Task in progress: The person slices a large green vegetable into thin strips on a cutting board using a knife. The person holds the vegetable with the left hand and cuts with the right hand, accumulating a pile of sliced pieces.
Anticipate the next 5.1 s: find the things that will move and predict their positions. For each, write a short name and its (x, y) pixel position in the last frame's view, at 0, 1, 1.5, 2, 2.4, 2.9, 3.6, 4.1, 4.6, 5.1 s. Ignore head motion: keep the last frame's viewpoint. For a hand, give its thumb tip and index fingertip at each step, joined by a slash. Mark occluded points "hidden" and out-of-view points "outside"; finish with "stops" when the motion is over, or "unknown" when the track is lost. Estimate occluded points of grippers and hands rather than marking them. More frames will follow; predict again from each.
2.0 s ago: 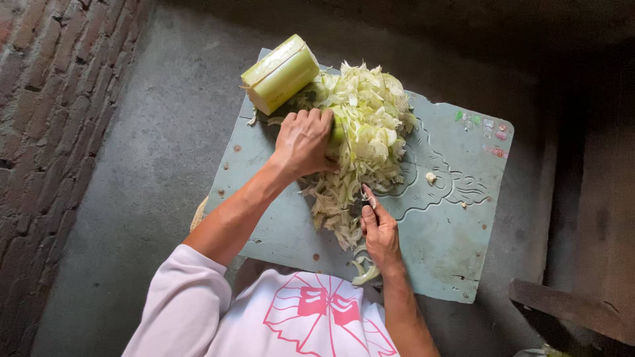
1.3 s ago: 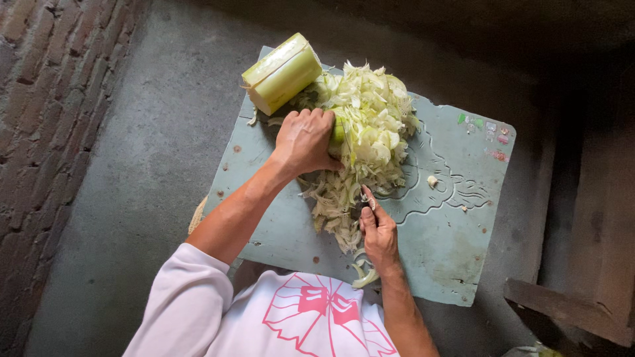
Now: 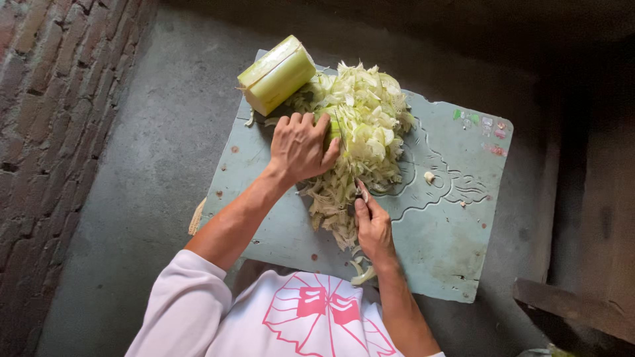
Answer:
kitchen knife with dark handle: (350, 165) (352, 161) (345, 143) (344, 139) (347, 142) (346, 162) (340, 143) (347, 166) (340, 134) (348, 154)
right hand: (357, 199)/(358, 182) (360, 196)/(359, 179) (354, 182)/(352, 164) (354, 174)/(353, 160) (357, 179)/(355, 164) (353, 199)/(354, 178) (352, 180)/(351, 161) (357, 200)/(356, 181) (351, 167)/(349, 149) (358, 191)/(357, 174)

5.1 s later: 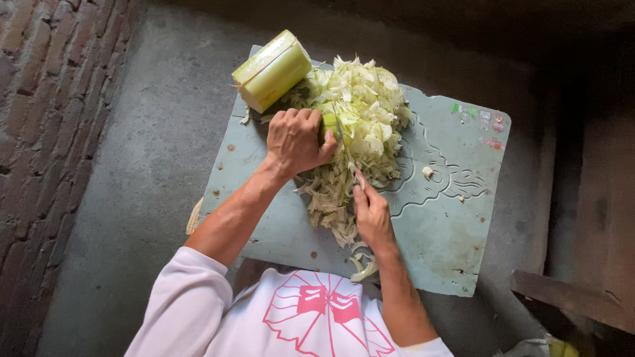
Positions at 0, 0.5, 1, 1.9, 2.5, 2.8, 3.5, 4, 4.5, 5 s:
kitchen knife with dark handle: (346, 152) (341, 131) (344, 132) (346, 178) (339, 146) (339, 148) (336, 135) (350, 166) (338, 124) (352, 164)
right hand: (357, 188)/(356, 171) (351, 164)/(350, 147) (354, 160)/(350, 148) (355, 214)/(356, 195) (350, 181)/(352, 163) (349, 183)/(351, 165) (346, 167)/(348, 150) (360, 202)/(360, 184) (348, 155)/(348, 142) (361, 199)/(358, 183)

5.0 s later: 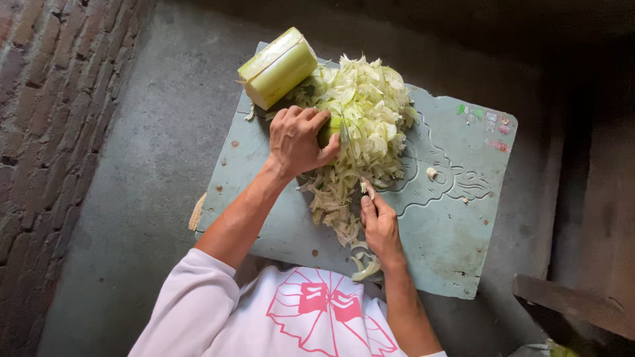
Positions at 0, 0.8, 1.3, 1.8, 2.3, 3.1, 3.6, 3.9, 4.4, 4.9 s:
kitchen knife with dark handle: (355, 162) (352, 143) (347, 163) (346, 167) (340, 148) (338, 130) (347, 157) (347, 154) (342, 133) (349, 143)
right hand: (363, 197)/(361, 181) (361, 178)/(359, 164) (355, 196)/(356, 177) (356, 200)/(356, 182) (350, 180)/(352, 162) (349, 165)/(351, 146) (356, 191)/(357, 172) (357, 187)/(359, 169) (352, 167)/(354, 148) (358, 178)/(360, 160)

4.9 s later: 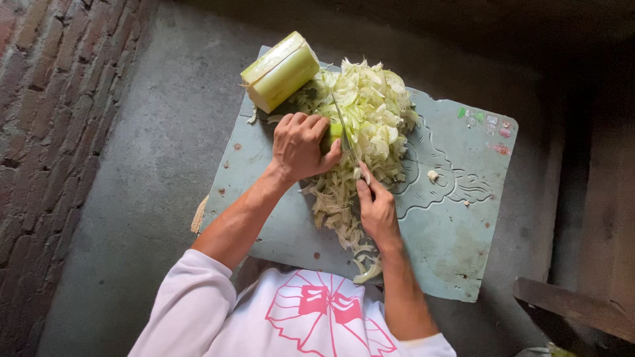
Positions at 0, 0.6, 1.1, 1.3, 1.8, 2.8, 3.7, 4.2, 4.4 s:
kitchen knife with dark handle: (351, 146) (347, 128) (349, 131) (361, 140) (352, 176) (358, 156) (350, 142) (357, 167) (356, 164)
short green vegetable piece with sliced end: (330, 134) (332, 142) (332, 149) (334, 150) (332, 151) (334, 144) stops
left hand: (337, 141)/(325, 124) (336, 149)/(326, 126) (328, 180)/(328, 131) (328, 172)/(332, 126) (327, 182)/(326, 138) (329, 168)/(326, 134) (322, 167)/(325, 133) (326, 163)/(324, 136) (325, 163)/(325, 133)
right hand: (360, 180)/(362, 163) (357, 162)/(360, 147) (357, 165)/(360, 149) (363, 176)/(364, 158) (362, 214)/(363, 193) (363, 191)/(356, 192) (359, 179)/(360, 163) (364, 204)/(360, 188) (363, 196)/(356, 199)

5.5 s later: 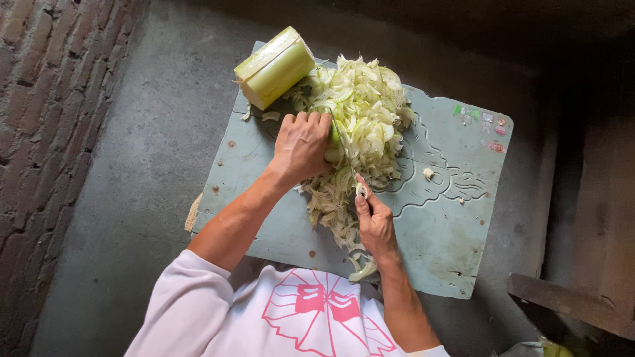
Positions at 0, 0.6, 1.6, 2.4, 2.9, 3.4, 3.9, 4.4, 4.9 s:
kitchen knife with dark handle: (348, 162) (348, 141) (350, 168) (341, 145) (350, 167) (341, 136) (355, 173) (345, 129) (354, 156)
left hand: (325, 163)/(322, 129) (320, 153)/(326, 128) (337, 145)/(324, 131) (329, 177)/(326, 120) (326, 170)/(326, 128) (318, 151)/(328, 121) (324, 169)/(325, 130) stops
right hand: (358, 196)/(358, 177) (358, 174)/(357, 156) (359, 200)/(359, 182) (352, 181)/(353, 162) (359, 202)/(359, 183) (348, 169)/(350, 151) (363, 210)/(364, 191) (355, 160)/(355, 145) (362, 193)/(359, 177)

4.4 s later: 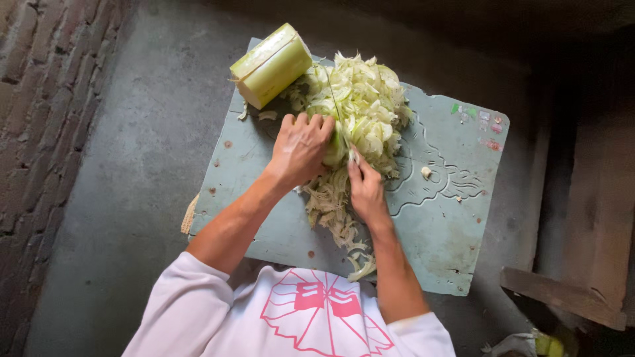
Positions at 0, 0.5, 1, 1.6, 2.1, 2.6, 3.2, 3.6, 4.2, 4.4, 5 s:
kitchen knife with dark handle: (341, 128) (350, 156) (347, 160) (347, 149) (349, 149) (345, 129) (355, 178) (349, 172) (345, 147) (350, 166) (342, 136)
right hand: (351, 159)/(351, 144) (358, 193)/(356, 176) (352, 195)/(351, 180) (355, 185)/(348, 178) (358, 185)/(351, 180) (355, 164)/(346, 164) (362, 214)/(361, 195) (359, 207)/(359, 189) (353, 181)/(350, 168) (358, 202)/(355, 186) (349, 170)/(344, 166)

